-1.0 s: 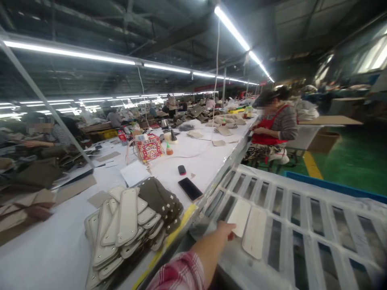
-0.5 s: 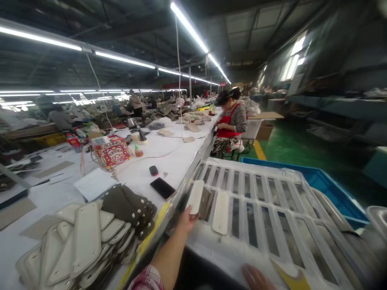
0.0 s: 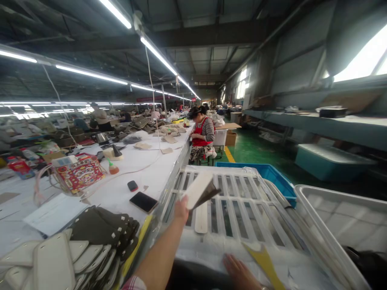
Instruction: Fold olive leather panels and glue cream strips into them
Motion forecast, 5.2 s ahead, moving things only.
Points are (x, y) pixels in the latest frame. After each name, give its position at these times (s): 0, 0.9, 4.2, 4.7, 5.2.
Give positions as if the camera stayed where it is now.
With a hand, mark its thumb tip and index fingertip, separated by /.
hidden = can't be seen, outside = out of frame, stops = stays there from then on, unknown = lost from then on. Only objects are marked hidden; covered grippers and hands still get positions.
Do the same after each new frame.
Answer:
cream strip panel with olive backing: (200, 190) hidden hidden hidden outside
right hand: outside/(223, 263) outside/(273, 283) unknown

